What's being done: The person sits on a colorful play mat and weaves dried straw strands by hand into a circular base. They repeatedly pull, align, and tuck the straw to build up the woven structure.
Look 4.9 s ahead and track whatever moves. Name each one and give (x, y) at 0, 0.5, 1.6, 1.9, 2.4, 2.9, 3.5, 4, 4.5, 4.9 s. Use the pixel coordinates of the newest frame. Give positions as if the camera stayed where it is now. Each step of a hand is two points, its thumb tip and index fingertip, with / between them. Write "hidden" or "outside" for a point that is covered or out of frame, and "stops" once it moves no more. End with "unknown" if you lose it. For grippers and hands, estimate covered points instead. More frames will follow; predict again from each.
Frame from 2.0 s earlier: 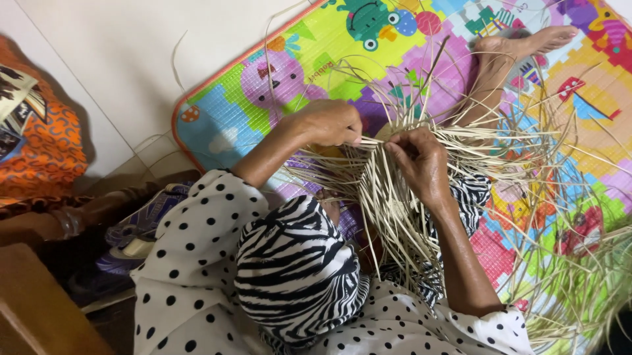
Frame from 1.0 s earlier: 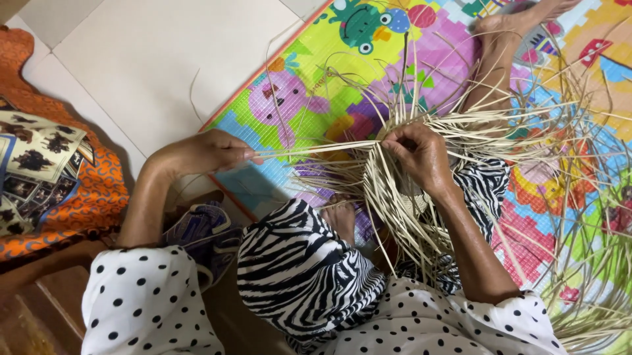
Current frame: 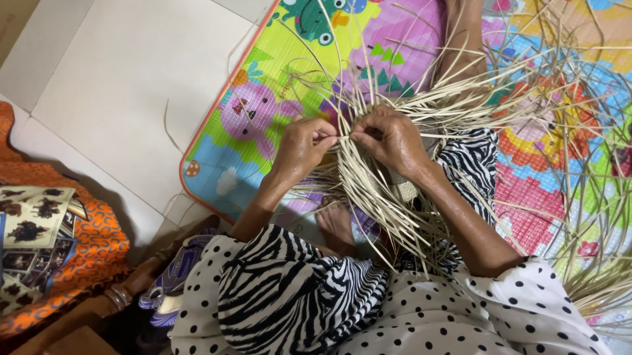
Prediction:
partly woven straw basket: (387, 163) (397, 159) (395, 156) (391, 155) (389, 157) (391, 153) (395, 156) (397, 153) (398, 155) (392, 152)
left hand: (336, 142)/(337, 136) (343, 135)/(347, 123) (342, 137)/(337, 118) (341, 136)/(338, 120) (340, 137)/(339, 128) (342, 142)/(338, 131) (340, 138)/(334, 125) (345, 138)/(344, 133) (340, 138)/(340, 145) (340, 135)/(340, 141)
right hand: (351, 136)/(356, 133) (361, 130)/(367, 125) (370, 169)/(366, 164) (370, 166)/(362, 158) (355, 148)/(349, 137) (337, 135)/(341, 128) (347, 160)/(347, 149) (344, 137)/(350, 131) (349, 141)/(346, 138) (342, 124)/(349, 119)

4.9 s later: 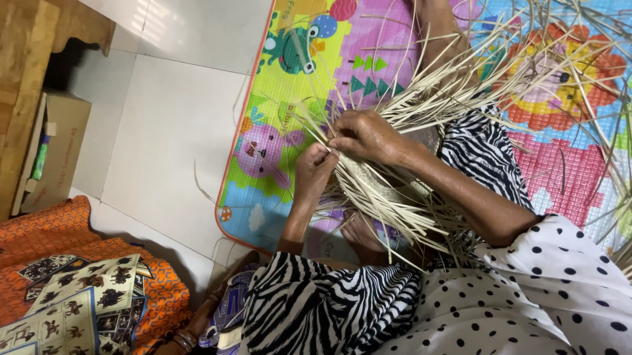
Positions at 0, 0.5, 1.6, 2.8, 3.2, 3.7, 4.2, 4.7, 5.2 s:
partly woven straw basket: (387, 158) (387, 158) (392, 155) (409, 163) (402, 161) (398, 156) (394, 160) (389, 157) (396, 151)
left hand: (334, 155)/(337, 160) (338, 155)/(341, 163) (346, 146)/(341, 166) (348, 145)/(342, 153) (346, 145)/(341, 151) (346, 142)/(341, 151) (343, 145)/(335, 157) (351, 144)/(340, 160) (366, 131)/(344, 156)
right hand: (331, 146)/(336, 139) (347, 157)/(345, 155) (354, 194)/(371, 181) (507, 230)/(505, 249) (527, 231)/(536, 237) (567, 191)/(552, 216) (215, 224)/(193, 244) (377, 134)/(375, 131) (387, 143)/(390, 137)

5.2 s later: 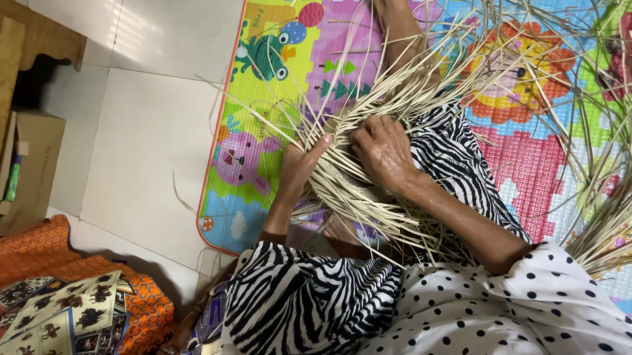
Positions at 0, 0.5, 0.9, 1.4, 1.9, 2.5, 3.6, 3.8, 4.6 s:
partly woven straw basket: (363, 153) (357, 159) (358, 158) (359, 158) (358, 150) (360, 148) (355, 163) (354, 164) (334, 153)
left hand: (332, 136)/(313, 161) (327, 135)/(309, 162) (329, 146)/(319, 160) (324, 142)/(314, 157) (324, 137)/(323, 138) (329, 139)/(327, 133) (333, 149)/(320, 136) (335, 146)/(311, 123) (303, 141)/(302, 124)
right hand: (356, 145)/(357, 139) (351, 146)/(347, 142) (345, 173)/(343, 171) (349, 176)/(355, 160) (344, 166)/(349, 149) (347, 198)/(346, 191) (338, 148)/(334, 140) (332, 144)/(331, 138) (228, 204)/(227, 204)

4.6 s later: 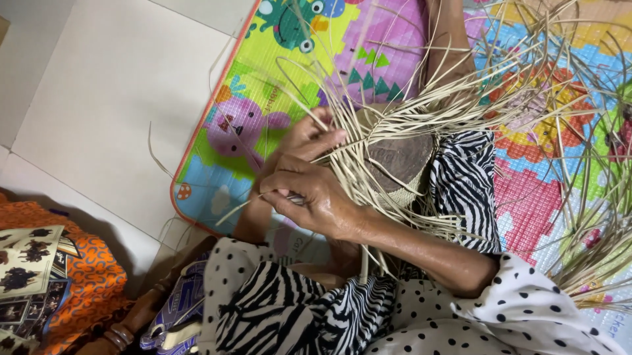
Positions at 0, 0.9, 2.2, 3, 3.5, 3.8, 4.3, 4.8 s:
left hand: (344, 136)/(343, 115) (326, 150)/(332, 147) (330, 144)/(323, 134) (331, 147)/(321, 132) (334, 149)/(332, 142) (340, 146)/(340, 141) (340, 151)/(336, 132) (344, 150)/(341, 127)
right hand: (261, 194)/(258, 193) (347, 148)/(347, 139) (339, 164)/(342, 150) (338, 159)/(330, 158) (327, 125)/(331, 116) (344, 160)/(342, 154) (362, 171)/(357, 152) (341, 134)/(341, 137)

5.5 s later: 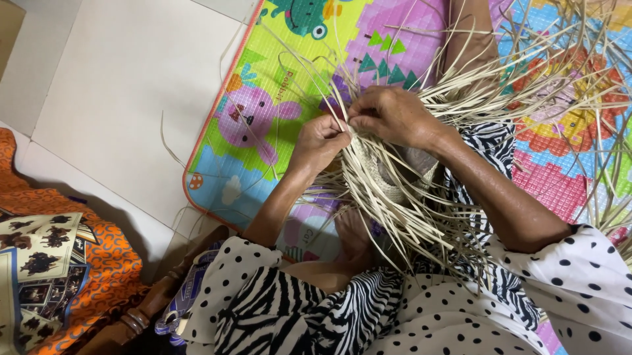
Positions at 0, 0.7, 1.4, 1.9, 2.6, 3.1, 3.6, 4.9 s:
left hand: (351, 137)/(352, 132) (352, 138)/(351, 134) (353, 135)/(352, 141) (355, 137)/(352, 141) (360, 138)/(350, 146) (355, 134)/(353, 133) (353, 135)/(351, 121) (355, 137)/(352, 140)
right hand: (354, 122)/(356, 118) (358, 118)/(357, 106) (366, 151)/(370, 139) (371, 134)/(371, 132) (348, 130)/(351, 126) (395, 124)/(394, 94) (365, 141)/(378, 126) (348, 120)/(353, 103)

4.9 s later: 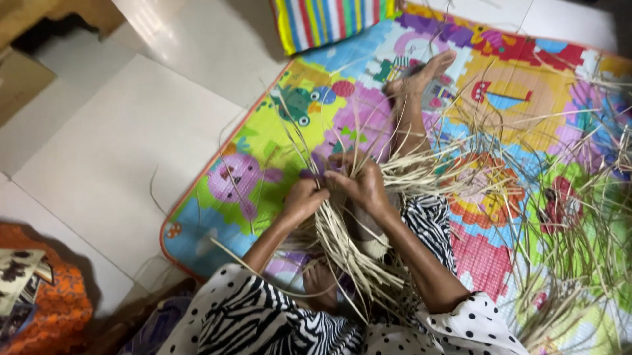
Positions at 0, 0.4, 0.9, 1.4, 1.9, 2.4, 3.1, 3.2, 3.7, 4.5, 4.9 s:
left hand: (329, 197)/(326, 200) (329, 194)/(321, 197) (328, 189)/(318, 205) (335, 190)/(319, 204) (339, 183)/(323, 198) (338, 189)/(322, 203) (343, 187)/(329, 200) (339, 189)/(325, 203) (341, 186)/(327, 197) (344, 181)/(326, 185) (339, 189)/(332, 186)
right hand: (325, 180)/(329, 168) (324, 194)/(330, 186) (338, 218)/(337, 186) (330, 182)/(333, 182) (335, 200)/(339, 193) (336, 181)/(338, 178) (342, 197)/(344, 192) (340, 196)/(341, 193) (338, 187)/(344, 181) (343, 203)/(347, 195) (352, 199)/(355, 189)

